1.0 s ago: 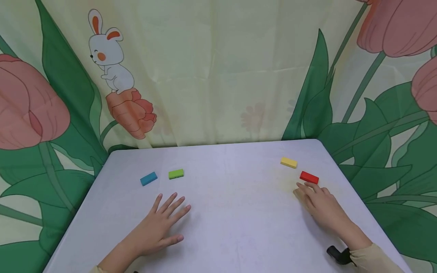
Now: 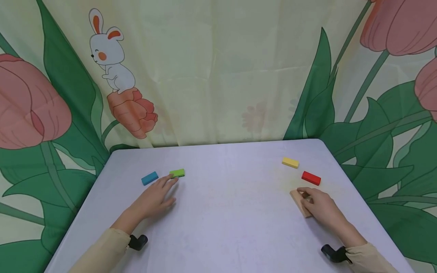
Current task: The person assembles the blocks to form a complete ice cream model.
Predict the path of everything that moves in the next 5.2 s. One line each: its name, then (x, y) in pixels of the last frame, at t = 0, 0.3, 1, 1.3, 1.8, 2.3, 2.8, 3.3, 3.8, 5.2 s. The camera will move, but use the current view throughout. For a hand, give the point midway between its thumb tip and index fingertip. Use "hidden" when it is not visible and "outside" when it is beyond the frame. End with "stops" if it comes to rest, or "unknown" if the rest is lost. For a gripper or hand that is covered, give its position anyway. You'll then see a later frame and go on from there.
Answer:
long plain wooden block: (301, 203) (297, 206) (281, 213) (275, 214) (263, 215) (253, 217) (244, 217) (239, 218) stops
green block: (178, 173) (178, 173) (178, 173) (179, 173) (182, 173) (187, 173) (195, 175) (201, 176) (209, 177) (226, 187)
left hand: (178, 190) (177, 187) (176, 185) (177, 184) (180, 184) (185, 185) (197, 187) (204, 189) (212, 190) (231, 203)
right hand: (303, 197) (299, 199) (283, 207) (277, 208) (266, 209) (256, 210) (247, 212) (241, 212) stops

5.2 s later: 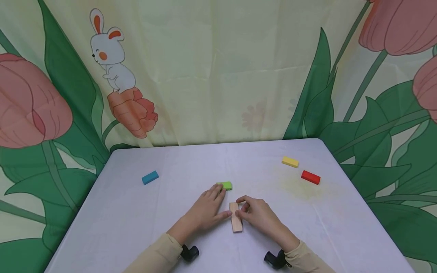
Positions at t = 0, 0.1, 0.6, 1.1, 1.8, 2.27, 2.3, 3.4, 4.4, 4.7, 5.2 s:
green block: (225, 186) (227, 187) (226, 189) (227, 189) (230, 193) (231, 197) stops
left hand: (230, 201) (232, 203) (219, 185) (219, 186) (221, 190) (223, 194) (224, 195) (241, 219) stops
right hand: (238, 210) (238, 208) (244, 190) (243, 188) (244, 191) (247, 195) (247, 195) (254, 198) (296, 180) (310, 174) (318, 177)

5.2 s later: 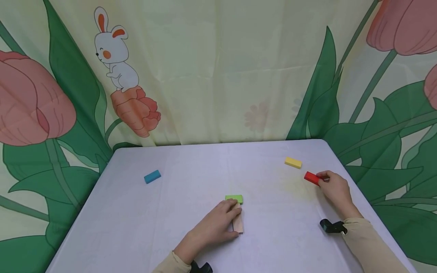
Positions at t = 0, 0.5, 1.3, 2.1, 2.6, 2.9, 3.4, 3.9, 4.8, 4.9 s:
red block: (313, 178) (309, 179) (295, 181) (280, 180) (272, 179) (267, 180) (257, 181) (247, 182) (234, 186) (234, 186)
right hand: (323, 179) (319, 180) (304, 182) (289, 181) (280, 180) (275, 180) (264, 181) (254, 182) (241, 185) (240, 185)

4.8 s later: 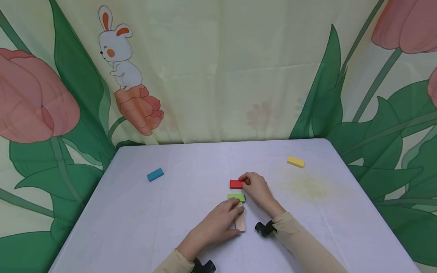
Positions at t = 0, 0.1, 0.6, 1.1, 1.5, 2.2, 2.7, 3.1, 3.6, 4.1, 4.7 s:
left hand: (245, 221) (245, 221) (244, 203) (231, 182) (229, 182) (226, 186) (228, 189) (234, 194) (245, 213) stops
right hand: (243, 183) (243, 183) (253, 177) (256, 180) (253, 183) (252, 187) (253, 188) (253, 188) (259, 186) (274, 182) (291, 174)

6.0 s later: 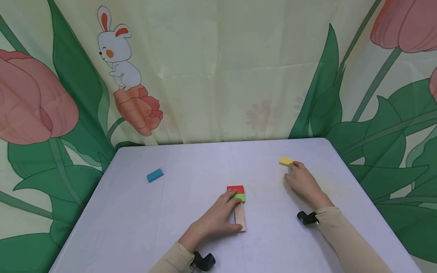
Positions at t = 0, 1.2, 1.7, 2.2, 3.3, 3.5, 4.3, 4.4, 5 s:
yellow block: (287, 162) (261, 168) (251, 170) (241, 174) (235, 176) (235, 176) (234, 177) stops
left hand: (244, 215) (245, 215) (245, 215) (245, 215) (239, 191) (230, 181) (223, 177) unknown
right hand: (291, 170) (266, 176) (255, 179) (246, 181) (249, 175) (248, 175) (249, 178) (249, 178) (251, 183)

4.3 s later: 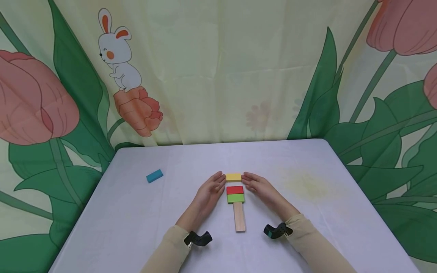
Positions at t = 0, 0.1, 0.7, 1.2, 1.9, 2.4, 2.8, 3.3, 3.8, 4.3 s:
right hand: (248, 178) (248, 179) (250, 183) (250, 185) (242, 200) (242, 211) stops

